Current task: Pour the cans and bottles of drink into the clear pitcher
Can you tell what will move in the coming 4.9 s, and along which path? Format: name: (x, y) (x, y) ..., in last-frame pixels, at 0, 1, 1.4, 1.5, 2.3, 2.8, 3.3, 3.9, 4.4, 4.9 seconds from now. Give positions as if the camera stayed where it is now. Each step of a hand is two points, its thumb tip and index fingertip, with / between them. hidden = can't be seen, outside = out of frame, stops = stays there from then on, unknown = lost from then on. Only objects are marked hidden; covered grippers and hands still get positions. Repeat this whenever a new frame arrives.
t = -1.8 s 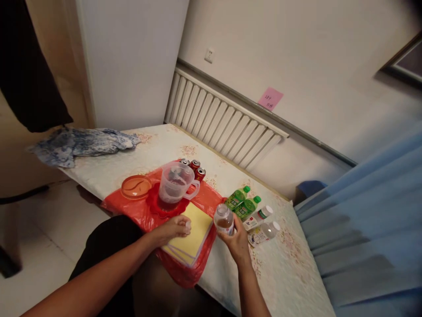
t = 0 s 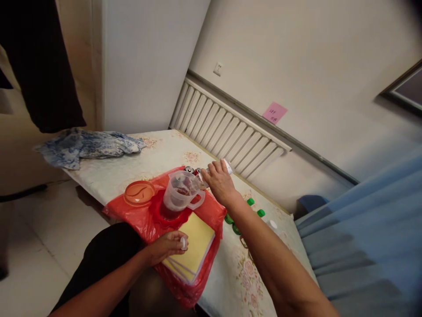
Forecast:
small clear bottle with purple-white label: (216, 174) (214, 236) (217, 238) (218, 238) (222, 236) (217, 202) (203, 188) stops
white bottle cap: (183, 242) (206, 225) (215, 232) (214, 230) (223, 225) (225, 192) (208, 180) stops
small clear bottle with yellow-white label: (269, 248) (269, 248) (269, 248) (269, 248) (269, 248) (269, 248) (269, 248) (269, 248) (270, 247) (256, 254)
white bottle cap: (281, 242) (281, 242) (281, 242) (281, 242) (281, 242) (281, 242) (281, 242) (281, 242) (281, 240) (265, 241)
left hand: (184, 246)/(186, 239) (201, 229)/(207, 219) (207, 233)/(216, 225) (208, 233)/(216, 225) (213, 228)/(219, 214) (188, 243)/(192, 242) (188, 247)/(189, 245) (188, 246)/(189, 243) (190, 246)/(189, 242) (208, 244)/(209, 240)
right hand: (206, 176)/(202, 172) (213, 244)/(214, 224) (213, 247)/(217, 225) (214, 246)/(218, 225) (215, 246)/(220, 223) (210, 206)/(215, 198) (197, 193)/(203, 187) (226, 234)/(232, 227) (263, 248)/(273, 247) (248, 254)/(255, 246)

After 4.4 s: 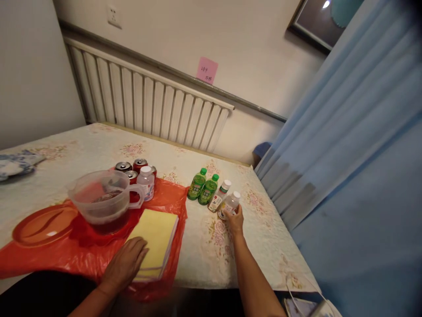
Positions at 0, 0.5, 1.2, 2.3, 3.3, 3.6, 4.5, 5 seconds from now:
small clear bottle with yellow-white label: (229, 205) (214, 219) (165, 230) (146, 217) (147, 168) (137, 165) (139, 179) (149, 215)
white bottle cap: (236, 195) (219, 205) (137, 230) (83, 228) (88, 249) (89, 248) (80, 232) (102, 218)
left hand: (147, 249)/(148, 244) (162, 239)/(164, 233) (153, 223)/(146, 223) (113, 219)/(109, 222) (111, 246)/(122, 231) (111, 247)/(120, 230) (105, 231)/(111, 221) (119, 218)/(123, 204)
right hand: (225, 209)/(234, 203) (209, 223)/(216, 212) (164, 239)/(160, 221) (152, 226)/(144, 209) (149, 169)/(139, 163) (133, 166)/(125, 164) (147, 184)/(141, 172) (150, 226)/(146, 207)

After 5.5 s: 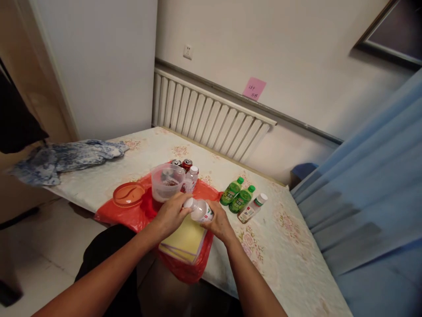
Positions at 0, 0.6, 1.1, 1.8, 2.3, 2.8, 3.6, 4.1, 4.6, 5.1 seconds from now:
small clear bottle with yellow-white label: (202, 212) (207, 217) (212, 194) (204, 174) (203, 176) (201, 176) stops
white bottle cap: (189, 203) (200, 204) (217, 179) (208, 163) (208, 166) stops
clear tea bottle with green neck band: (252, 209) (252, 209) (252, 209) (252, 209) (252, 209) (252, 209) (252, 209) (250, 209) (223, 229) (211, 226)
wide white bottle cap: (264, 197) (264, 197) (264, 197) (264, 197) (264, 197) (264, 197) (264, 197) (259, 197) (217, 211) (196, 215)
left hand: (189, 208)/(193, 198) (199, 210)/(202, 196) (185, 226)/(187, 223) (182, 234)/(182, 229) unknown
right hand: (201, 222)/(200, 204) (203, 229)/(206, 205) (209, 200)/(212, 190) (201, 178)/(205, 172) (200, 181)/(204, 175) (198, 184)/(203, 176) (247, 217)/(252, 215) (245, 210)/(249, 207) (217, 235)/(221, 219) (205, 238)/(209, 222)

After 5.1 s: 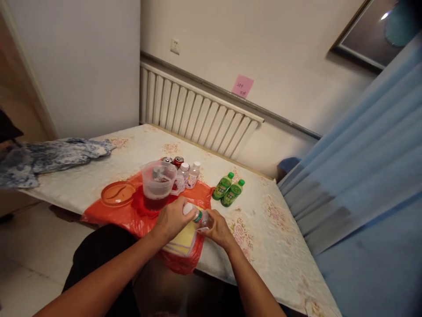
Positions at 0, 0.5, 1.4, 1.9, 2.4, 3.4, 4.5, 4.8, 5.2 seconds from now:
clear tea bottle with green neck band: (204, 219) (205, 191) (197, 163) (193, 159) (191, 166) (199, 210) (211, 195) (209, 180) (204, 174)
wide white bottle cap: (189, 209) (167, 217) (162, 224) (163, 223) (162, 222) (177, 202) (216, 179) (216, 166) (209, 162)
left hand: (192, 207)/(186, 209) (177, 215)/(172, 219) (170, 228)/(167, 227) (170, 228)/(168, 227) (169, 225)/(168, 223) (179, 208)/(182, 197) (184, 215)/(185, 211) (181, 221)/(183, 217) (181, 221)/(182, 218)
right hand: (198, 231)/(201, 216) (200, 199)/(202, 184) (197, 165)/(189, 156) (188, 160)/(180, 156) (193, 169)/(186, 159) (194, 220)/(195, 202) (208, 200)/(211, 187) (206, 184)/(209, 176) (201, 177)/(204, 171)

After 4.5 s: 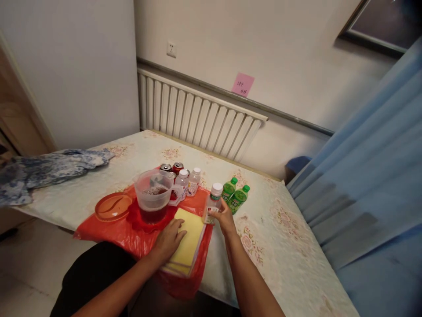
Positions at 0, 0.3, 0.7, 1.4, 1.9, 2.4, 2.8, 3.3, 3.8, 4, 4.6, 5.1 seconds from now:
clear tea bottle with green neck band: (212, 205) (211, 186) (205, 178) stops
wide white bottle cap: (217, 188) (217, 172) (210, 168) stops
green plastic bottle: (237, 200) (237, 200) (237, 200) (237, 200) (237, 200) (235, 199) (225, 217) (206, 232) (190, 229) (189, 227) (185, 227) (191, 204)
green bottle cap: (247, 188) (247, 188) (247, 188) (247, 188) (247, 188) (244, 188) (225, 200) (194, 231) (169, 226) (165, 227) (159, 225) (146, 231)
left hand: (183, 229)/(185, 223) (181, 234)/(183, 230) (181, 235)/(183, 230) (180, 234)/(182, 230) (181, 233)/(182, 232) (181, 233)/(182, 233) (195, 223)/(198, 212) (193, 228)/(202, 221) (178, 219)/(174, 218) (174, 227)/(179, 212) (168, 223)/(169, 222) (160, 226)/(161, 229)
right hand: (209, 211)/(213, 195) (207, 191)/(211, 182) (202, 184)/(205, 177) (202, 189)/(210, 180) (233, 209)/(241, 206) (232, 199)/(238, 197) (222, 220)/(225, 207) (207, 240)/(202, 225) (195, 237)/(188, 222) (192, 235)/(186, 222) (189, 236)/(181, 219) (194, 212)/(189, 197)

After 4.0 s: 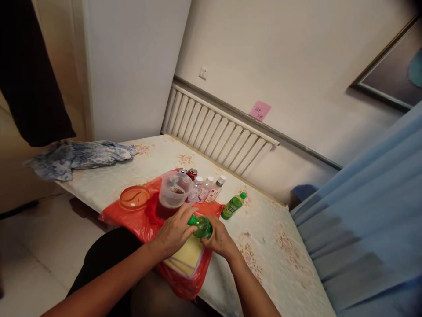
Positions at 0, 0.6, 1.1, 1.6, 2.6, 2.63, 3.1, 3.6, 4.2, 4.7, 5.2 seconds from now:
green plastic bottle: (203, 227) (199, 227) (206, 207) (209, 188) (209, 176) (209, 176) (209, 174) (208, 175) (202, 195) (202, 222) (208, 230)
green bottle cap: (192, 220) (184, 217) (174, 220) (170, 228) (171, 230) (171, 230) (171, 230) (171, 230) (174, 216) (190, 213) (200, 222)
left hand: (193, 224)/(198, 211) (188, 220)/(187, 219) (181, 220)/(180, 224) (176, 232)/(180, 228) (175, 234)/(178, 229) (175, 234)/(178, 229) (175, 235)/(177, 229) (174, 235)/(177, 229) (178, 220)/(179, 214) (187, 216)/(188, 209) (193, 226)/(198, 221)
right hand: (204, 236)/(200, 222) (201, 236)/(196, 219) (208, 216)/(205, 201) (211, 194)/(209, 182) (206, 179)/(201, 173) (205, 179)/(201, 173) (204, 177)/(199, 173) (203, 177)/(199, 173) (204, 204)/(202, 190) (205, 231)/(200, 216) (209, 239)/(207, 224)

